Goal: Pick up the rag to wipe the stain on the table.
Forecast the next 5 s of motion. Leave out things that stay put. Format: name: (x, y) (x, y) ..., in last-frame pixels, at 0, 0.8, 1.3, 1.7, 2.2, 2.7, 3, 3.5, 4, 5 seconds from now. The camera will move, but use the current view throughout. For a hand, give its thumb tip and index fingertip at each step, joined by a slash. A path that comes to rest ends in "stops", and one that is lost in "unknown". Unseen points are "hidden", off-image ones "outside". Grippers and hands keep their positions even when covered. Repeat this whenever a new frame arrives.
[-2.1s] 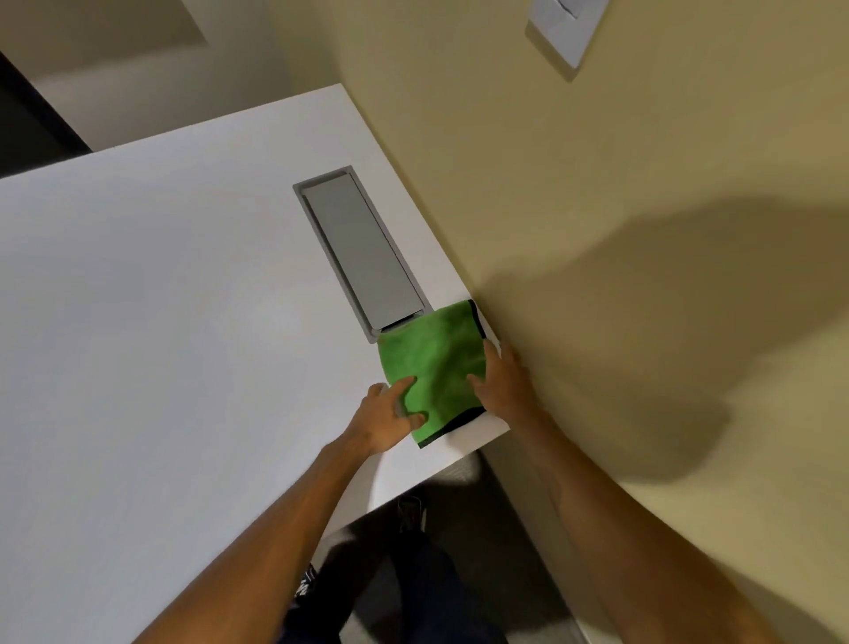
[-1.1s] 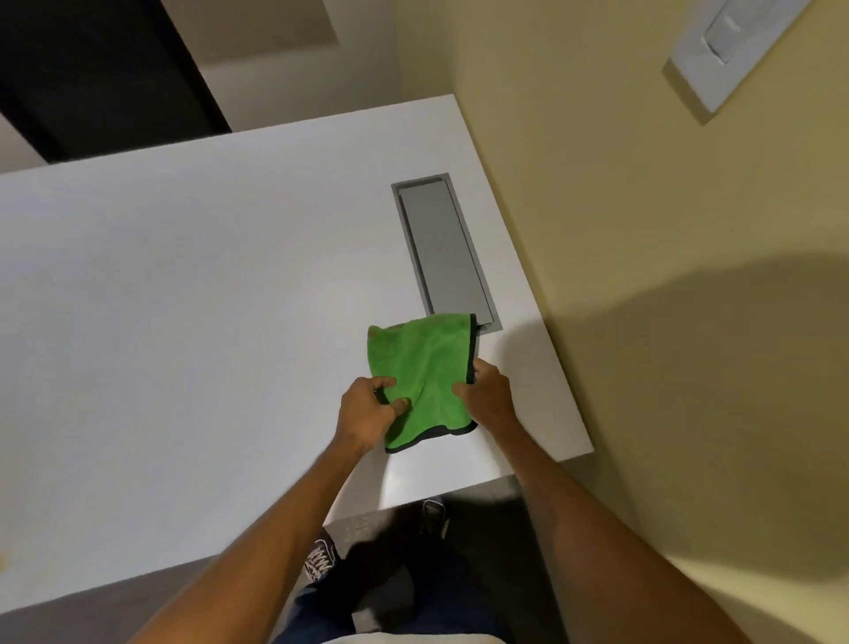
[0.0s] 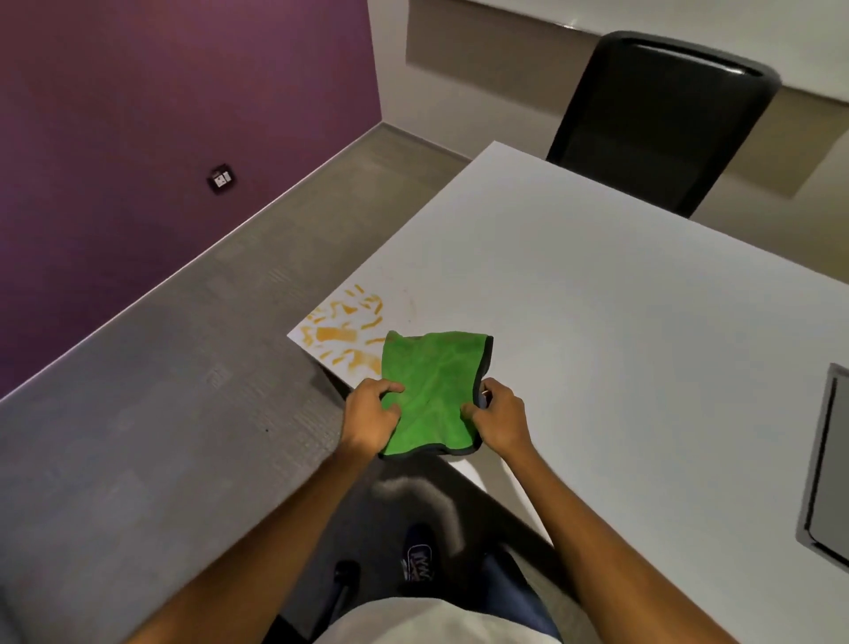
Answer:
green rag with black trim: (432, 392) (399, 375) (399, 378) (403, 344) (397, 335) (396, 338) (396, 336) (387, 275) (334, 311) (365, 317)
left hand: (391, 409)/(399, 389) (422, 403)/(397, 356) (414, 376)/(412, 350) (417, 339)/(415, 318) (410, 334)/(408, 320) (419, 329)/(418, 313) (413, 322)/(414, 307) (402, 257)/(397, 250) (335, 293)/(330, 295) (380, 311)/(375, 301)
right hand: (466, 411)/(474, 405) (453, 358)/(455, 367) (449, 339)/(452, 326) (453, 331)/(454, 311) (460, 340)/(457, 311) (464, 334)/(459, 309) (463, 334)/(458, 309) (465, 333)/(458, 309) (461, 333)/(458, 309) (456, 333)/(456, 311)

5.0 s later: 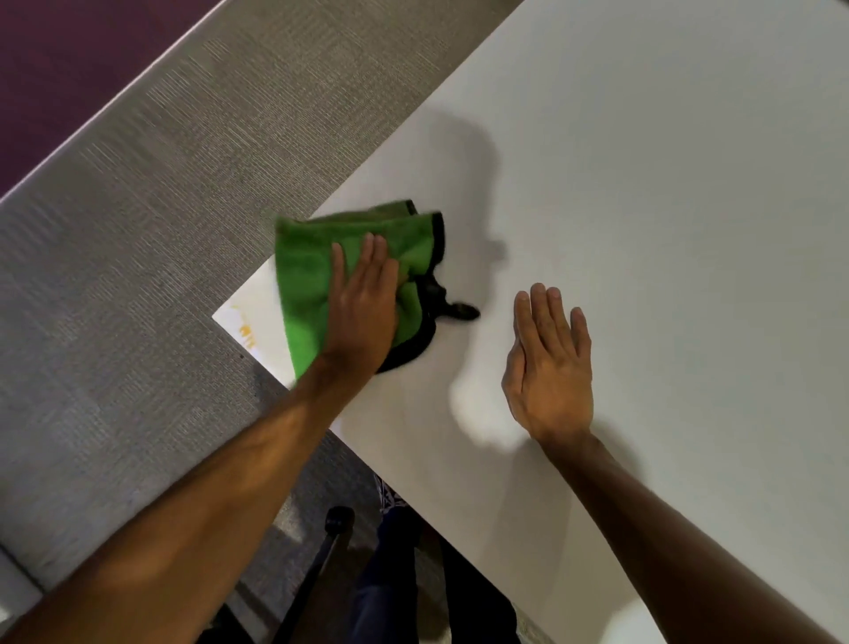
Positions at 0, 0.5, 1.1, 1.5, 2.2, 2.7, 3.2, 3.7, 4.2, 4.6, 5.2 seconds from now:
green rag with black trim: (358, 289) (382, 364) (360, 298) (347, 284) (362, 292) (387, 177) (379, 353) (364, 340) (293, 352) (376, 412) (376, 312)
left hand: (386, 282)/(379, 263) (407, 353)/(412, 339) (371, 302)/(372, 265) (364, 274)/(358, 238) (383, 271)/(386, 266) (394, 156)/(402, 127) (397, 355)/(408, 342) (388, 322)/(384, 284) (286, 383)/(288, 340) (391, 405)/(391, 373) (411, 321)/(426, 289)

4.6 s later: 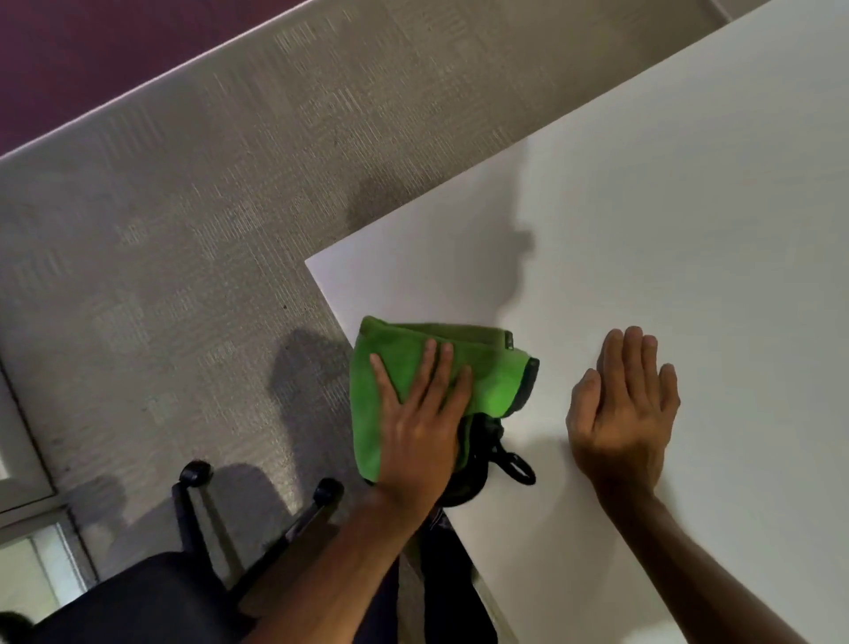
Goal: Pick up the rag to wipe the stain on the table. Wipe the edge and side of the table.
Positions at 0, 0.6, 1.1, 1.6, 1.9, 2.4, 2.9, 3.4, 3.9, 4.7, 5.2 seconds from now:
green rag with black trim: (435, 405) (466, 307) (488, 294) (557, 253) (458, 297) (437, 303) (382, 412) (234, 419) (376, 451) (355, 341) (354, 352)
left hand: (452, 403)/(461, 372) (498, 327)/(522, 299) (517, 307)/(543, 279) (565, 279)/(603, 239) (473, 313)/(501, 286) (471, 325)/(478, 294) (371, 440)/(367, 397) (218, 428)/(224, 412) (366, 453)/(385, 436) (354, 340)/(336, 324) (357, 349)/(325, 329)
right hand: (607, 378)/(633, 342) (614, 381)/(644, 338) (614, 391)/(645, 344) (614, 392)/(644, 344) (611, 392)/(643, 344) (612, 392)/(644, 344) (527, 371)/(529, 325) (422, 283)/(431, 244) stops

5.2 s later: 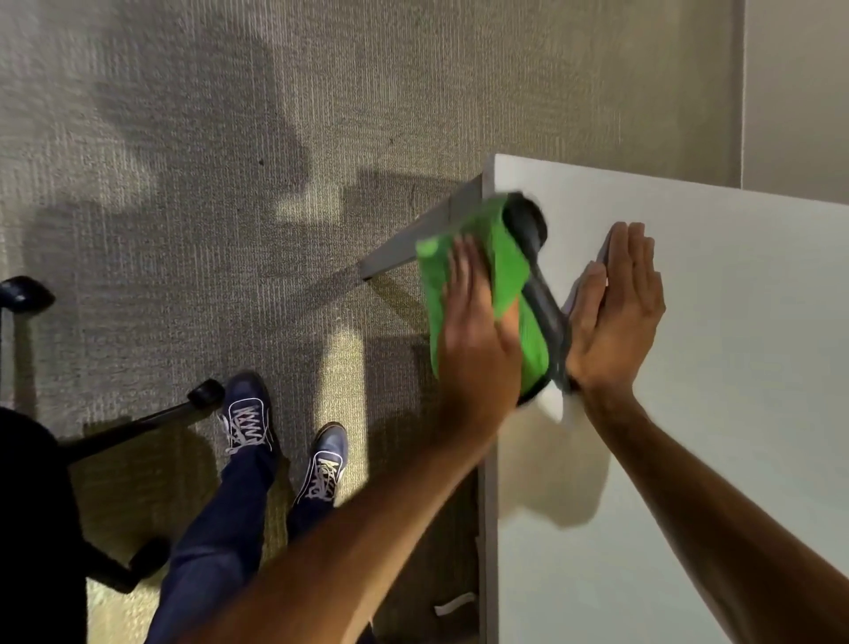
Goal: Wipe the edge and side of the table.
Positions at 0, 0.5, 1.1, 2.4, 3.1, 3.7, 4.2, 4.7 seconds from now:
green rag with black trim: (492, 299) (490, 376) (488, 213) (477, 128) (498, 69) (505, 139) (556, 136) (481, 129)
left hand: (502, 298)/(466, 250) (491, 381)/(468, 321) (512, 203)/(465, 160) (484, 79)/(492, 94) (509, 41)/(525, 64) (536, 134)/(489, 153) (603, 143)/(573, 134) (518, 147)/(487, 147)
right hand: (608, 272)/(631, 233) (606, 272)/(630, 234) (608, 268)/(631, 231) (605, 267)/(629, 233) (603, 223)/(650, 227) (600, 224)/(644, 228) (602, 219)/(644, 227) (600, 228)/(644, 227)

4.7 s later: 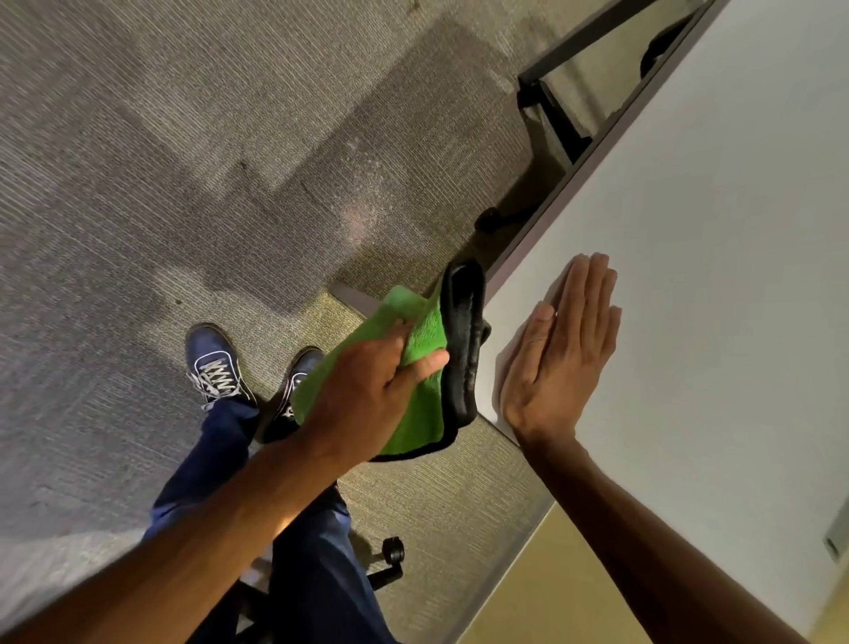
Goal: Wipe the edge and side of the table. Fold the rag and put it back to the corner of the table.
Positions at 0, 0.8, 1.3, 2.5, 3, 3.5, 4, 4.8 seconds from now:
green rag with black trim: (405, 369) (407, 377) (558, 222) (505, 358) (585, 414) (529, 390) (502, 393) (844, 600)
left hand: (447, 355)/(425, 385) (431, 356)/(388, 400) (587, 187)/(544, 221) (586, 388)/(608, 330) (593, 396)/(580, 324) (497, 440)/(467, 430) (478, 401)/(454, 367) (810, 462)/outside
right hand: (556, 317)/(591, 269) (555, 317)/(594, 269) (562, 318)/(595, 271) (698, 473)/(699, 426) (635, 432)/(664, 388) (525, 382)/(573, 293) (533, 373)/(558, 336) outside

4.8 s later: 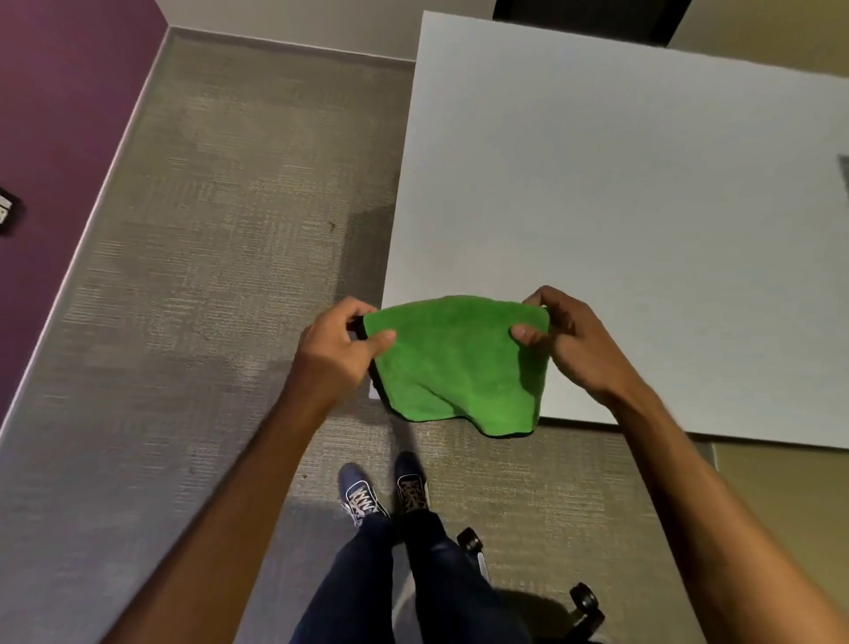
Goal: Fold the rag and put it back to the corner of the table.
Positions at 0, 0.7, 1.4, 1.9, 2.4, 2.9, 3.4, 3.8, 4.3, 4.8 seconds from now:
green rag with black trim: (458, 364) (450, 350) (479, 339) (493, 371) (481, 380) (477, 381) (478, 385) (523, 340) (500, 368) (509, 360)
left hand: (392, 335)/(382, 324) (393, 378)/(385, 332) (402, 383)/(398, 341) (416, 395)/(407, 358) (461, 424)/(450, 424) (443, 388)/(436, 377) (448, 421)/(446, 391) (498, 348)/(505, 324) (456, 396)/(443, 395) (464, 363)/(448, 351)
right hand: (511, 329)/(522, 328) (406, 368)/(420, 328) (471, 357)/(477, 336) (467, 376)/(488, 360) (515, 383)/(532, 385) (526, 415)/(535, 415) (508, 452)/(529, 403) (548, 414)/(544, 390) (551, 434)/(536, 419) (559, 398)/(560, 394)

